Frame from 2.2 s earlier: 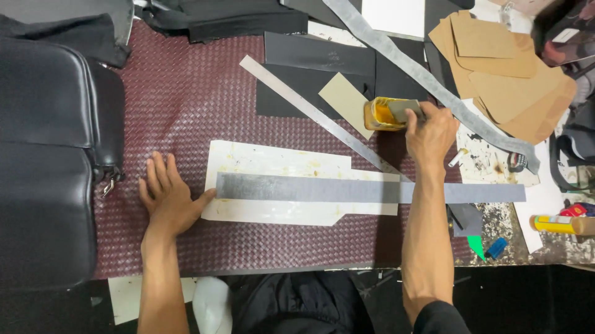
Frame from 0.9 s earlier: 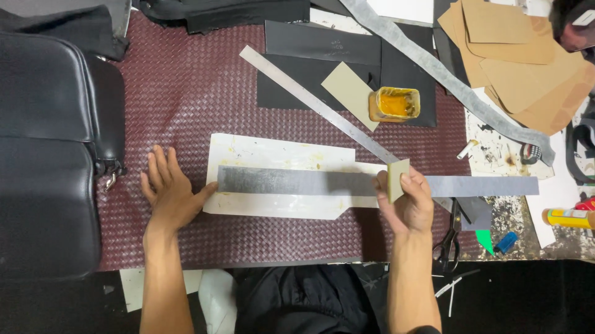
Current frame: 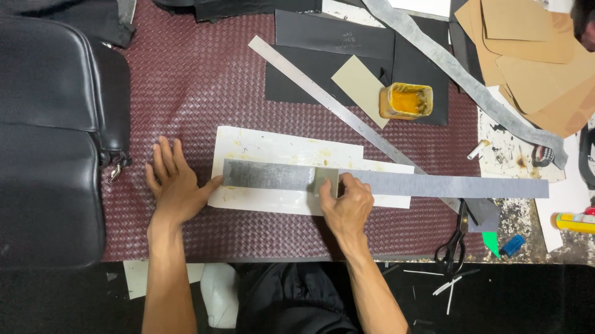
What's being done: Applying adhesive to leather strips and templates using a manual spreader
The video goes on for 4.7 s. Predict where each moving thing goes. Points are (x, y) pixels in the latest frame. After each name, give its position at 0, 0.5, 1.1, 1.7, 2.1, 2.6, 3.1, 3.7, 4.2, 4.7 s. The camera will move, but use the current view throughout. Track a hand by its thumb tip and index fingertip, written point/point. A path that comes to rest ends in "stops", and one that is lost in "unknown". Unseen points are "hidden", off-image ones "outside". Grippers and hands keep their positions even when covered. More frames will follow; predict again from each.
small grey-beige glue spreader card: (326, 181) (308, 180) (306, 179) (340, 182) (339, 184) (417, 96) (444, 99) (381, 174) (359, 183) (342, 181)
right hand: (329, 185)/(334, 188) (312, 183)/(320, 186) (309, 181)/(317, 184) (339, 185)/(347, 188) (338, 188)/(346, 189) (422, 99)/(429, 97) (445, 99)/(453, 104) (381, 174)/(383, 171) (359, 187)/(365, 190) (345, 186)/(352, 189)

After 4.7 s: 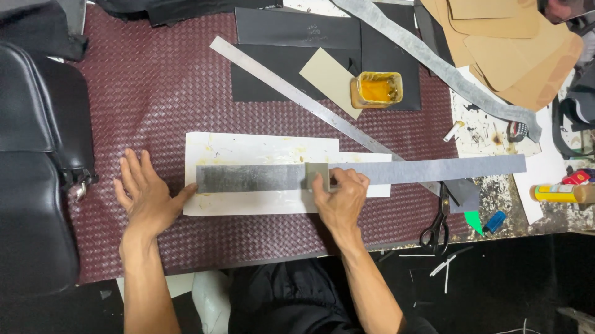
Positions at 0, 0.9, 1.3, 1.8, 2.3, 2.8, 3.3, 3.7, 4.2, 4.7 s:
small grey-beige glue spreader card: (317, 176) (363, 174) (338, 173) (331, 171) (387, 86) (407, 83) (405, 169) (356, 178) (355, 176) (338, 174)
right hand: (321, 181)/(328, 183) (362, 177)/(370, 179) (342, 175)/(345, 176) (339, 172)/(341, 172) (390, 88)/(396, 85) (407, 82)/(426, 99) (410, 166)/(402, 166) (359, 178)/(362, 175) (357, 174)/(361, 180) (338, 173)/(342, 173)

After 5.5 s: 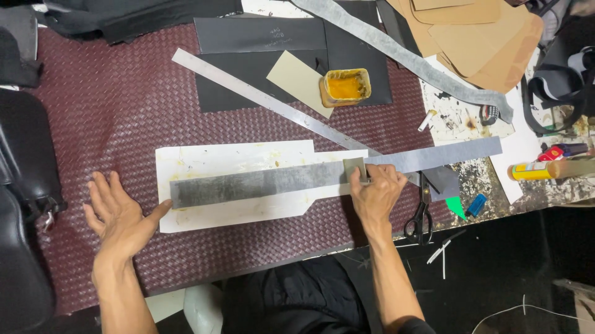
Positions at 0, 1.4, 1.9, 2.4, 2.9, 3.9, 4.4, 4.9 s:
small grey-beige glue spreader card: (355, 170) (369, 130) (359, 174) (364, 170) (376, 168) (380, 165) (384, 165) (406, 111)
right hand: (358, 168)/(364, 170) (374, 125)/(373, 122) (362, 171)/(366, 172) (364, 170)/(369, 173) (379, 166)/(384, 170) (382, 166)/(385, 170) (385, 165)/(390, 167) (405, 114)/(411, 114)

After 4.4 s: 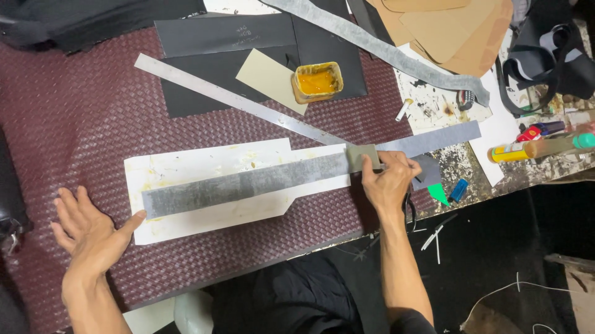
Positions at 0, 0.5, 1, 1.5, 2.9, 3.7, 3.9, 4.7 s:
small grey-beige glue spreader card: (362, 158) (377, 103) (315, 75) (352, 83) (319, 171) (323, 173) (323, 173) (362, 161)
right hand: (362, 158)/(368, 160) (377, 105)/(383, 105) (319, 76)/(323, 75) (353, 86)/(360, 88) (321, 164)/(315, 167) (328, 168)/(317, 171) (329, 168)/(317, 172) (367, 161)/(356, 159)

